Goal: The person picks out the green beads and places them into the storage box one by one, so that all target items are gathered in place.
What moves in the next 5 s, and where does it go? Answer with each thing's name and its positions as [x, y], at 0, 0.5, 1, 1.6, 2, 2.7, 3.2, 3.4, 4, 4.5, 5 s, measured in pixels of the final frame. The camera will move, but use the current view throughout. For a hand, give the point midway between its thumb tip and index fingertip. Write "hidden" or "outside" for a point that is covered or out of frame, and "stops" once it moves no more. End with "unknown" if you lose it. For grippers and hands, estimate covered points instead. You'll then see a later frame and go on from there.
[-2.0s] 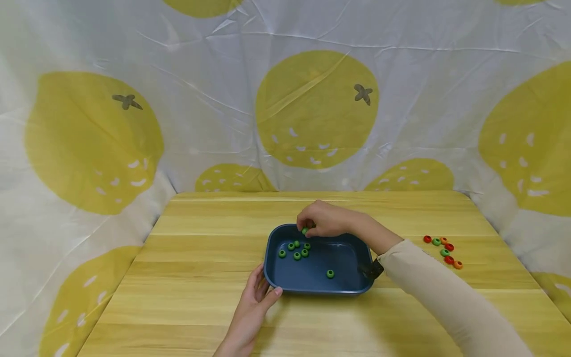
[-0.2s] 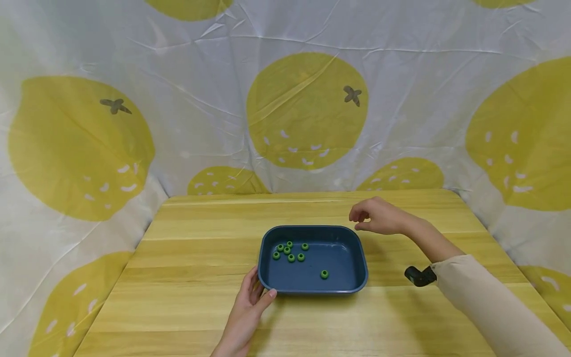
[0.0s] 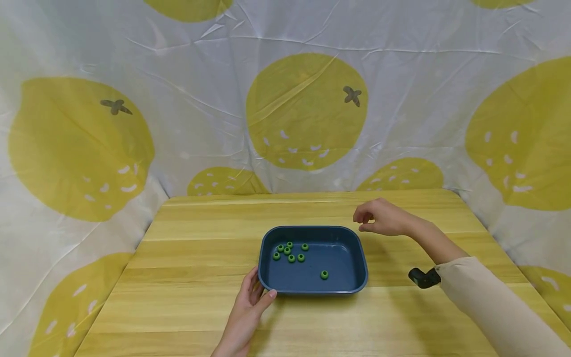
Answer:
green bead: [435, 249] [435, 249] [435, 249] [435, 249] [435, 249] [431, 248] [418, 239] [411, 236] [393, 232] [378, 230] [354, 232]
right hand: [352, 228] [371, 229] [401, 233] [429, 245] [430, 250] [424, 252] [410, 244] [403, 240] [387, 236] [372, 233] [348, 236]

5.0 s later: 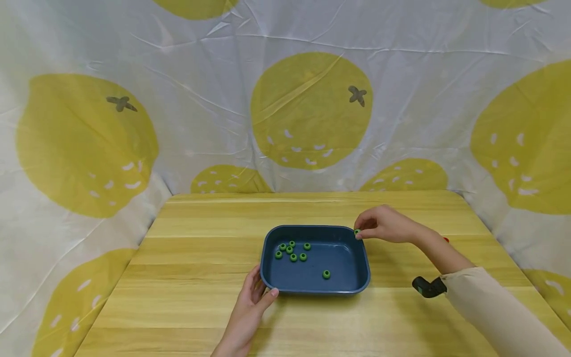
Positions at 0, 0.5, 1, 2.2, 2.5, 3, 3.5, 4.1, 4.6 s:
green bead: [357, 232] [327, 236] [316, 250] stops
green bead: [429, 240] [429, 240] [429, 240] [429, 240] [429, 240] [429, 240] [429, 240] [430, 236] [417, 228]
right hand: [350, 237] [320, 241] [312, 235] [376, 220] [394, 219] [417, 230] [423, 241] [422, 239] [410, 231]

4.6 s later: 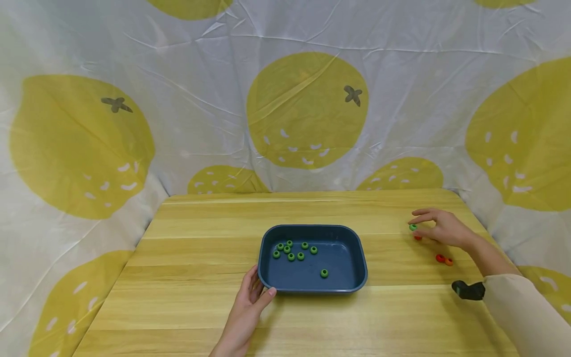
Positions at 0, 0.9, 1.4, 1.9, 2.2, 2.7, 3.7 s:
green bead: [413, 226] [395, 226] [380, 226] [364, 225] [350, 225] [325, 237] [307, 252]
right hand: [407, 229] [388, 230] [374, 229] [357, 229] [344, 231] [317, 240] unknown

